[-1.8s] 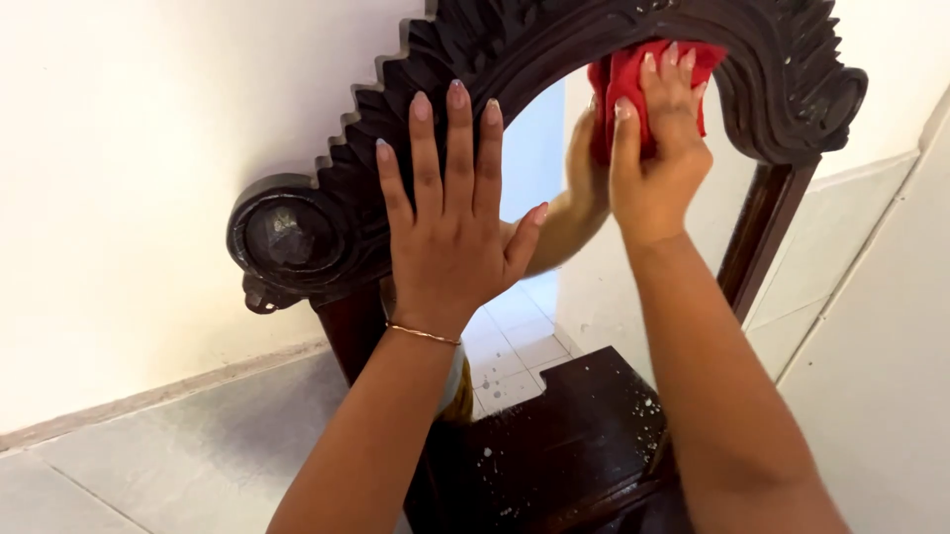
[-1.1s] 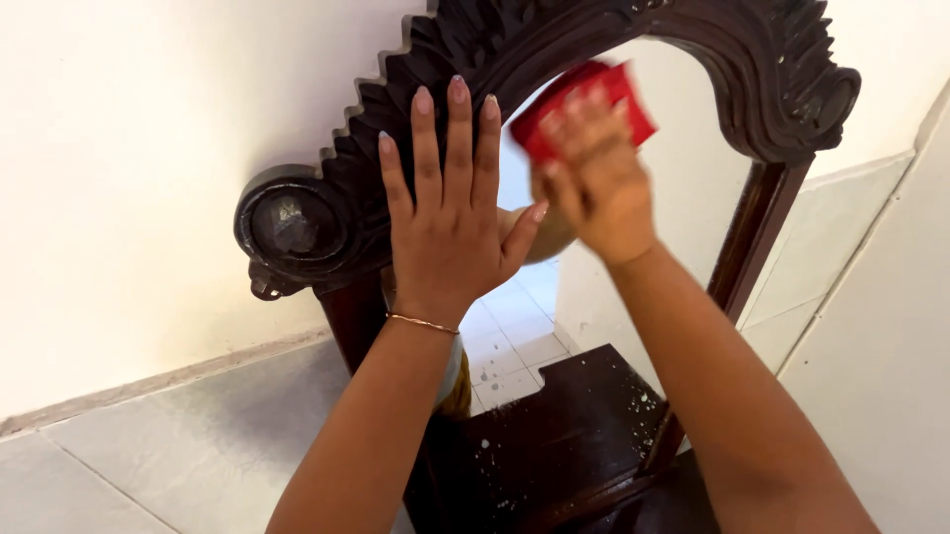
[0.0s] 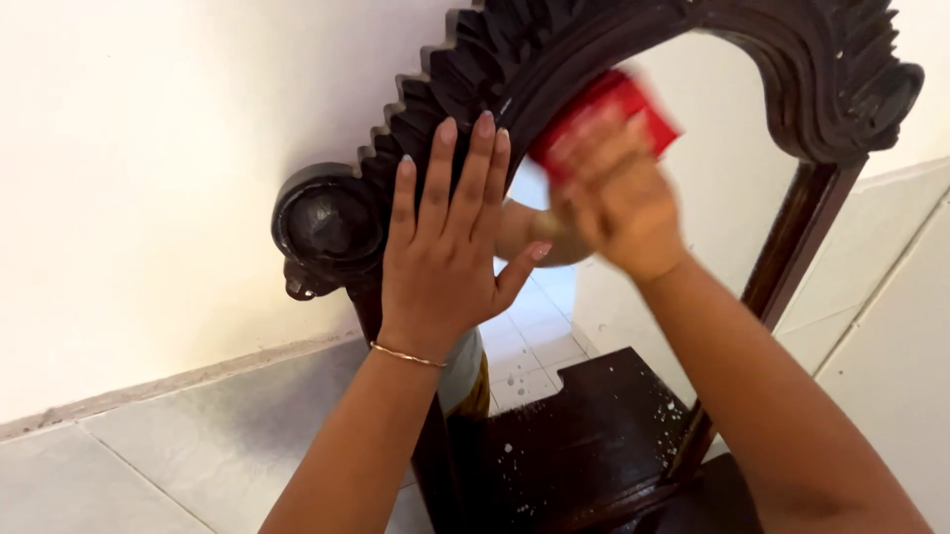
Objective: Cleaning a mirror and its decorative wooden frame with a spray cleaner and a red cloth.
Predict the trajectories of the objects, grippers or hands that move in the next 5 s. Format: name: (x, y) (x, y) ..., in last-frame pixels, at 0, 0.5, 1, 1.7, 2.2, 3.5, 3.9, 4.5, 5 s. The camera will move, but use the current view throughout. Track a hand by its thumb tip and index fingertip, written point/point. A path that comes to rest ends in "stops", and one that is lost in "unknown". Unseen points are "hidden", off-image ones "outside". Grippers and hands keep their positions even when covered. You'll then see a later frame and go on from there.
red cleaning cloth: (609, 133) (622, 113) (554, 210) (581, 174) (623, 152) (653, 118) (625, 139) (533, 237) (539, 234)
left hand: (542, 230)/(500, 135) (546, 232)/(501, 134) (543, 229)/(495, 132) (544, 231)/(495, 135) (546, 240)/(498, 143) (544, 246)/(496, 151) (508, 268)/(468, 186) (476, 302)/(427, 230) (472, 345)/(420, 236)
right hand: (578, 176)/(569, 145) (576, 163)/(572, 123) (537, 258)/(521, 231) (542, 228)/(543, 175) (566, 186)/(614, 118) (577, 172)/(629, 85) (556, 197)/(595, 117) (496, 288)/(512, 222) (490, 300)/(492, 240)

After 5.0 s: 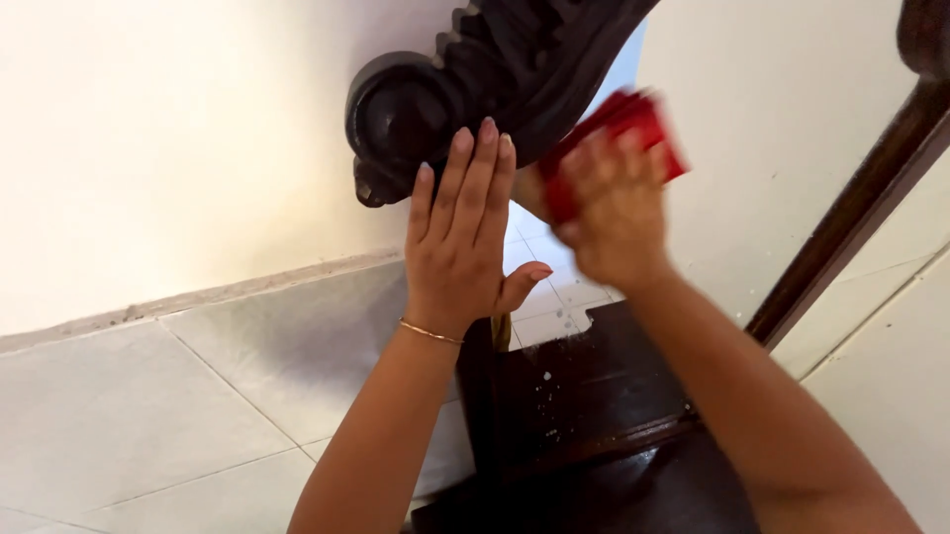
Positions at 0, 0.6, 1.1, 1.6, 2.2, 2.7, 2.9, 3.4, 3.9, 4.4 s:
red cleaning cloth: (616, 156) (622, 153) (562, 194) (560, 197) (555, 216) (554, 205) (552, 248) (548, 234) (568, 187) (649, 132)
left hand: (551, 260)/(500, 142) (522, 245)/(489, 174) (532, 264)/(489, 181) (531, 269)/(485, 183) (536, 279)/(479, 181) (508, 290)/(471, 220) (508, 288)/(471, 215) (504, 294)/(469, 219) (499, 294)/(462, 224) (506, 283)/(466, 210)
right hand: (553, 226)/(563, 160) (560, 182)/(608, 130) (516, 239)/(522, 184) (511, 236)/(516, 193) (503, 258)/(505, 217) (499, 248)/(505, 201) (506, 281)/(515, 235) (500, 273)/(507, 230) (510, 231)/(525, 180) (598, 155)/(629, 102)

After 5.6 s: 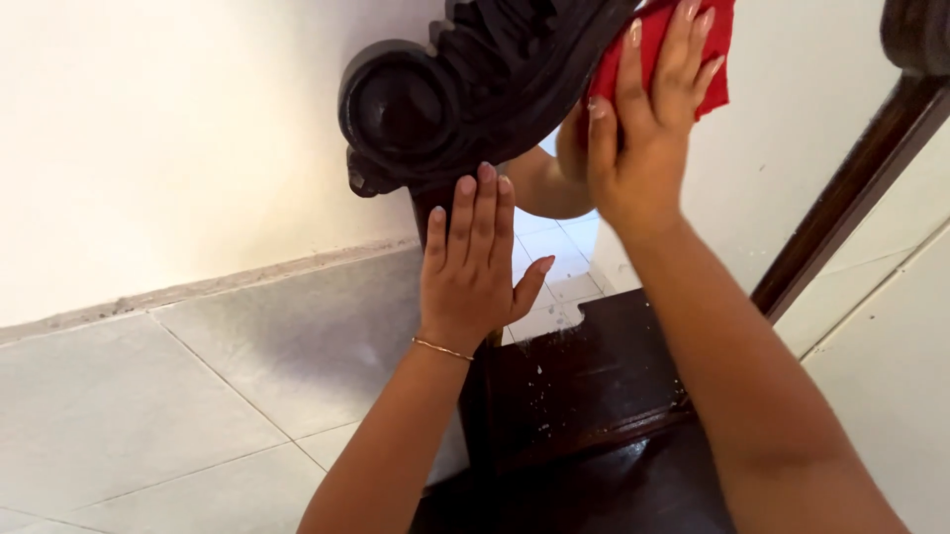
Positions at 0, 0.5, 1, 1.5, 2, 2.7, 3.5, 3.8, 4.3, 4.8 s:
red cleaning cloth: (667, 62) (657, 77) (636, 102) (635, 184) (624, 147) (704, 56) (749, 7) (756, 40) (679, 122) (604, 188)
right hand: (591, 113)/(618, 46) (583, 123)/(615, 52) (567, 145)/(604, 84) (588, 218)/(616, 170) (578, 181)/(598, 129) (647, 70)/(716, 5) (681, 10)/outside (710, 47)/outside (645, 125)/(719, 69) (587, 211)/(644, 156)

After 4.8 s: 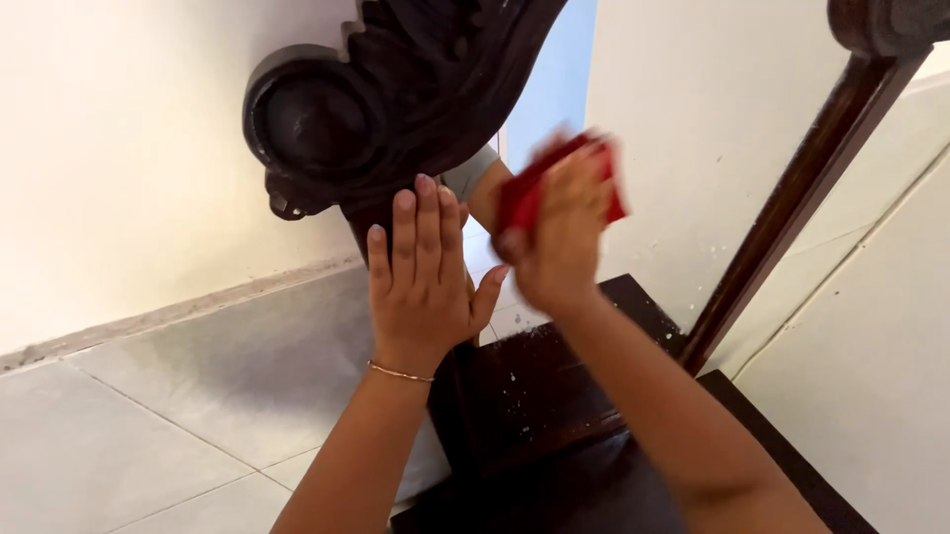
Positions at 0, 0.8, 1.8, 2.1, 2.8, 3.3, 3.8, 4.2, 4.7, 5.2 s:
red cleaning cloth: (566, 188) (598, 168) (534, 216) (644, 159) (558, 194) (576, 182) (556, 187) (635, 186) (631, 189) (652, 185)
left hand: (498, 259)/(438, 189) (497, 260)/(439, 191) (493, 260)/(441, 190) (492, 257)/(433, 195) (484, 303)/(426, 225) (482, 333)/(426, 230) (480, 331)/(425, 231) (482, 300)/(434, 236) stops
right hand: (550, 214)/(603, 154) (536, 186)/(593, 128) (494, 252)/(520, 196) (595, 169)/(655, 127) (522, 231)/(547, 176) (537, 211)/(575, 151) (508, 224)/(543, 161) (605, 198)/(655, 153) (587, 213)/(633, 156) (612, 196)/(660, 148)

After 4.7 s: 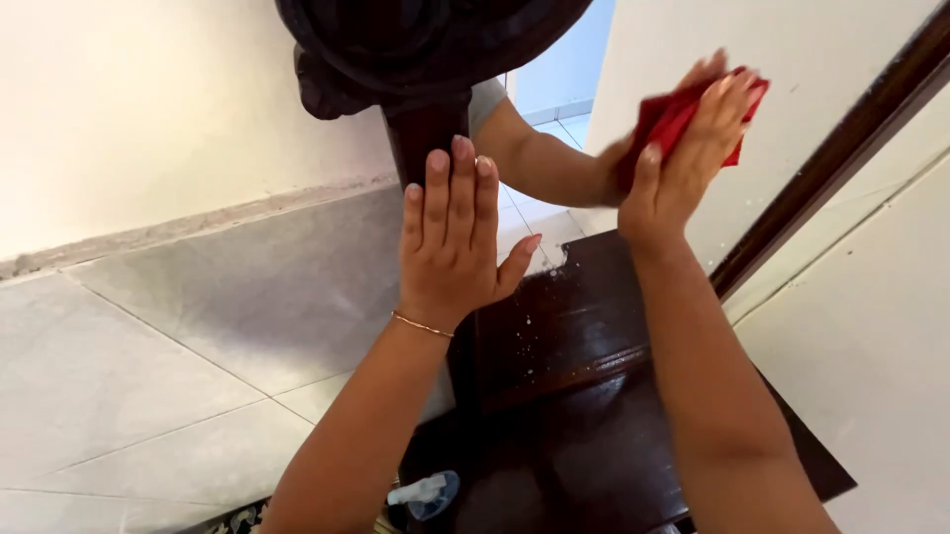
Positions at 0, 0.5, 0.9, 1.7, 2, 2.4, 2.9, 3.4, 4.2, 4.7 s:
red cleaning cloth: (699, 125) (717, 123) (682, 143) (566, 174) (679, 112) (710, 114) (722, 118) (641, 93) (562, 201) (563, 171)
left hand: (530, 230)/(478, 156) (531, 233)/(479, 156) (538, 235)/(483, 158) (539, 237)/(485, 160) (540, 246)/(485, 164) (534, 244)/(478, 165) (535, 258)/(482, 173) (537, 282)/(487, 187) (540, 331)/(494, 241) (559, 322)/(488, 237)
right hand: (644, 149)/(707, 86) (668, 133)/(734, 80) (645, 164)/(696, 118) (514, 217)/(539, 162) (636, 122)/(711, 94) (679, 117)/(752, 85) (698, 120)/(768, 88) (600, 103)/(649, 45) (512, 230)/(537, 179) (506, 206)/(526, 153)

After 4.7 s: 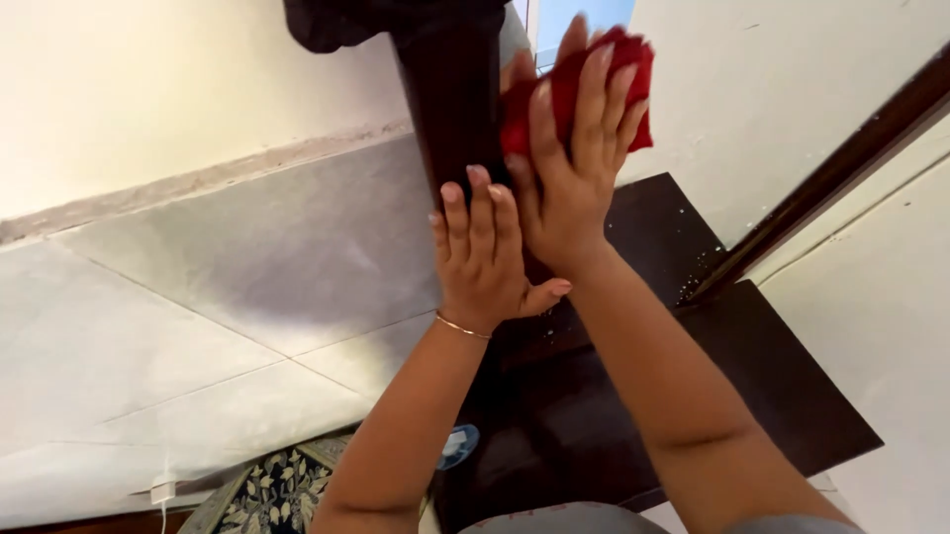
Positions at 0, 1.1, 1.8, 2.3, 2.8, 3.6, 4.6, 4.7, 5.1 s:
red cleaning cloth: (582, 107) (592, 153) (800, 61) (816, 18) (746, 108) (704, 176) (566, 194) (574, 127) (570, 229)
left hand: (567, 281)/(493, 185) (576, 226)/(510, 144) (588, 228)/(521, 140) (581, 222)/(513, 138) (585, 219)/(516, 137) (552, 265)/(505, 190) (541, 283)/(494, 201) (543, 285)/(495, 203) (553, 288)/(506, 204)
right hand: (514, 149)/(539, 84) (555, 171)/(582, 131) (756, 71)/(791, 19) (769, 23)/outside (713, 115)/(751, 71) (685, 180)/(724, 146) (512, 224)/(512, 190) (511, 170)/(519, 120) (518, 260)/(519, 227)

